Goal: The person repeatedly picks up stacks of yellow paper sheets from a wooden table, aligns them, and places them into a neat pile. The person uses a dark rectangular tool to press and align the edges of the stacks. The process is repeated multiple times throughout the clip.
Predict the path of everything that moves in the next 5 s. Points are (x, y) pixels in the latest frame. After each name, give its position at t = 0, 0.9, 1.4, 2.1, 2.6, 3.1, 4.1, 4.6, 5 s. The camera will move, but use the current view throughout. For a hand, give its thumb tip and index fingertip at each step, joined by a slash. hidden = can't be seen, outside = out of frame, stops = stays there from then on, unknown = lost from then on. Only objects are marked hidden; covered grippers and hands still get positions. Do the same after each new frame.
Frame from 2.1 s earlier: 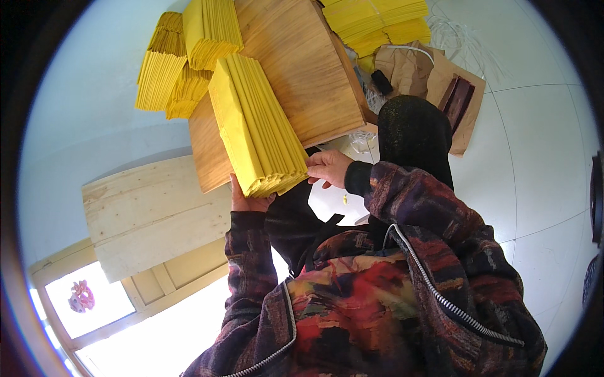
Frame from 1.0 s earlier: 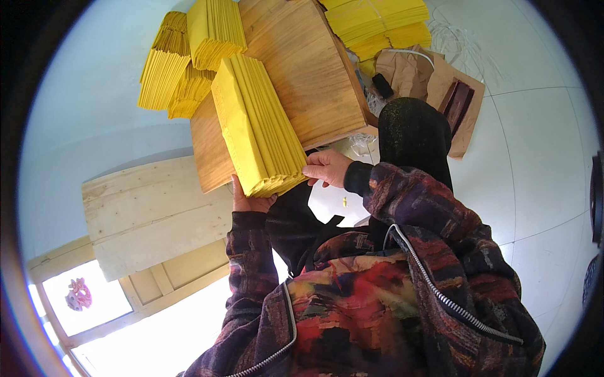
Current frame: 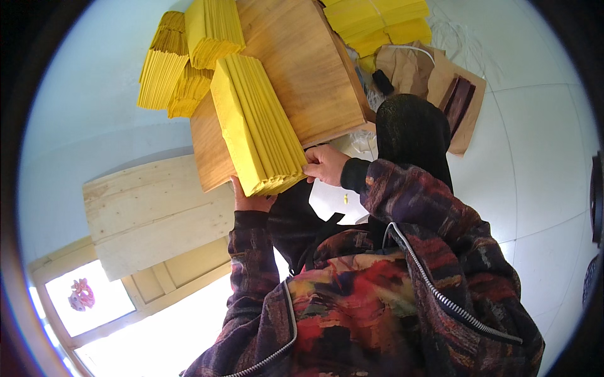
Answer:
right hand: (302, 169)/(301, 172) (301, 169)/(308, 168) (297, 169)/(298, 165) (296, 171)/(300, 165) (297, 171)/(299, 152) (290, 173)/(299, 169) (281, 175)/(296, 166) (288, 172)/(299, 158) (285, 172)/(288, 154)

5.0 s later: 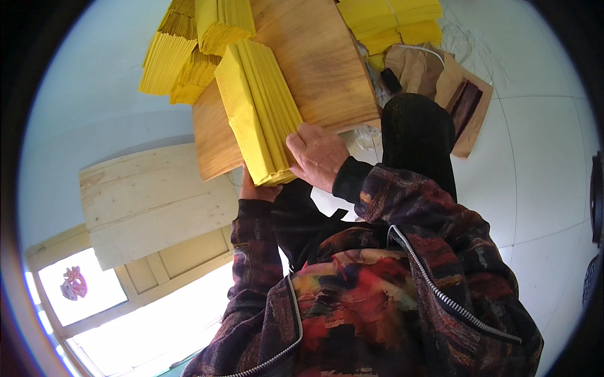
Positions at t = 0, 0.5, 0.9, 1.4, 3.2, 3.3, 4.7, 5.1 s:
stack of folded yellow paper sheets: (259, 113) (261, 114) (261, 113) (260, 113) (276, 105) (281, 102) (278, 143) (259, 106)
left hand: (244, 160)/(266, 155) (245, 160)/(266, 154) (248, 160)/(267, 155) (249, 161)/(267, 156) (274, 148)/(295, 142) (275, 146)/(295, 138) (259, 160)/(277, 134) (230, 116)/(254, 99)
right hand: (294, 162)/(298, 144) (281, 157)/(295, 160) (278, 156)/(283, 160) (277, 164)/(286, 161) (274, 93)/(287, 68) (273, 93)/(286, 69) (266, 155)/(253, 128) (239, 82)/(244, 69)

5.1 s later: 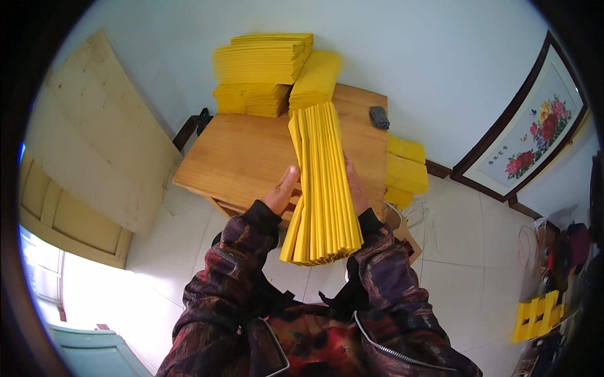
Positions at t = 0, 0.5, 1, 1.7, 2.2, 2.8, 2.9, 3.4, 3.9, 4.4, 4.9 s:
stack of folded yellow paper sheets: (321, 184) (340, 179) (342, 179) (336, 177) (338, 178) (321, 176) (318, 180) (307, 185) (286, 187) (285, 180) (286, 187)
left hand: (294, 169)/(308, 172) (314, 175)/(316, 166) (315, 162)/(320, 151) (309, 162)/(318, 154) (315, 165)/(325, 157) (305, 171)/(318, 163) (303, 171)/(316, 162) (290, 175)/(294, 168) (262, 170)/(263, 165) (312, 199)/(312, 177) (318, 223)/(318, 196)
right hand: (344, 166)/(333, 153) (364, 171)/(354, 162) (361, 170)/(354, 158) (356, 163)/(349, 154) (357, 168)/(351, 153) (329, 158)/(337, 146) (325, 158)/(332, 148) (306, 169)/(318, 152) (272, 183)/(289, 160) (300, 143)/(302, 135) (281, 157)/(283, 140)

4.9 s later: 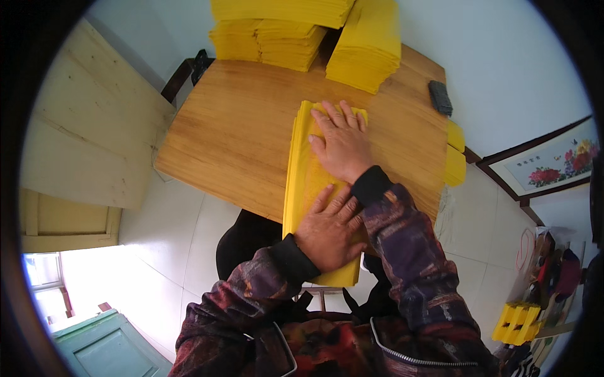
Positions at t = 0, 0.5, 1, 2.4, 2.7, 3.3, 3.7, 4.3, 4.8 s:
stack of folded yellow paper sheets: (323, 188) (326, 190) (323, 186) (330, 190) (382, 190) (420, 104) (426, 103) (433, 90) (428, 78)
dark rectangular tool: (440, 97) (440, 97) (440, 97) (440, 97) (440, 97) (440, 97) (438, 96) (443, 220) (440, 220)
left hand: (363, 246)/(366, 208) (358, 238)/(363, 201) (300, 158)/(297, 133) (302, 222)/(296, 195) (349, 211)/(344, 186) (401, 102)/(385, 92) (405, 163)/(389, 113) (401, 138)/(410, 103) (404, 119)/(413, 86)
right hand: (315, 137)/(318, 111) (315, 132)/(321, 105) (370, 163)/(369, 153) (346, 213)/(346, 192) (396, 216)/(388, 195) (438, 119)/(425, 112) (430, 105)/(442, 93) (446, 227)/(443, 223) (439, 232)/(438, 229)

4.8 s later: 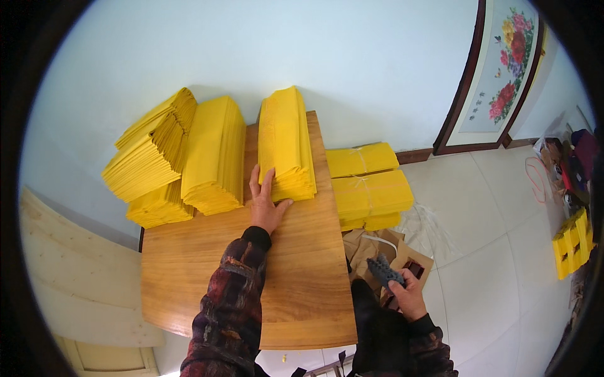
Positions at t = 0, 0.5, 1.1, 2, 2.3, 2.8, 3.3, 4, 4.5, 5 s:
dark rectangular tool: (384, 271) (418, 273) (383, 274) (372, 269) (372, 269) (372, 269) (372, 269) hidden hidden hidden
left hand: (289, 202)/(273, 170) (278, 218)/(253, 192) (282, 314)/(280, 295) (297, 305)/(288, 287) (280, 314)/(273, 298) (246, 313)/(239, 300) (253, 314)/(243, 301) (237, 280)/(225, 265) (220, 258)/(212, 244) (219, 272)/(211, 257)
right hand: (392, 282)/(391, 277) (417, 278)/(417, 276) (386, 275)/(384, 276) (387, 263)/(386, 261) (398, 273)/(399, 269) (404, 310)/(402, 312) (417, 286)/(416, 284) (279, 249)/(277, 234) (212, 218)/(214, 214) (174, 154)/(197, 153)

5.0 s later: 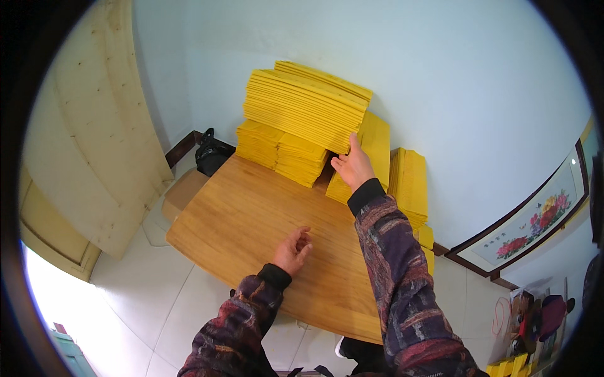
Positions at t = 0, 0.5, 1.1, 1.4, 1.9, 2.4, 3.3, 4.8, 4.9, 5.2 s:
stack of folded yellow paper sheets: (304, 111) (304, 111) (304, 111) (304, 110) (302, 111) (304, 110) (305, 130) (286, 235) (293, 247) (341, 270)
left hand: (310, 247)/(309, 230) (312, 248)/(311, 232) (309, 249)/(309, 234) (310, 249)/(309, 233) (310, 247)/(309, 232) (310, 247)/(309, 232) (271, 163)/(276, 166) (257, 261)/(284, 245) (261, 274)/(288, 260) (304, 283)/(330, 275)
right hand: (353, 134)/(350, 144) (357, 128)/(348, 131) (347, 134)/(345, 134) (343, 138)/(344, 137) (344, 139)/(345, 141) (340, 141)/(338, 143) (323, 174)/(328, 171) (293, 286)/(297, 247) (296, 300)/(301, 262) (330, 312)/(346, 279)

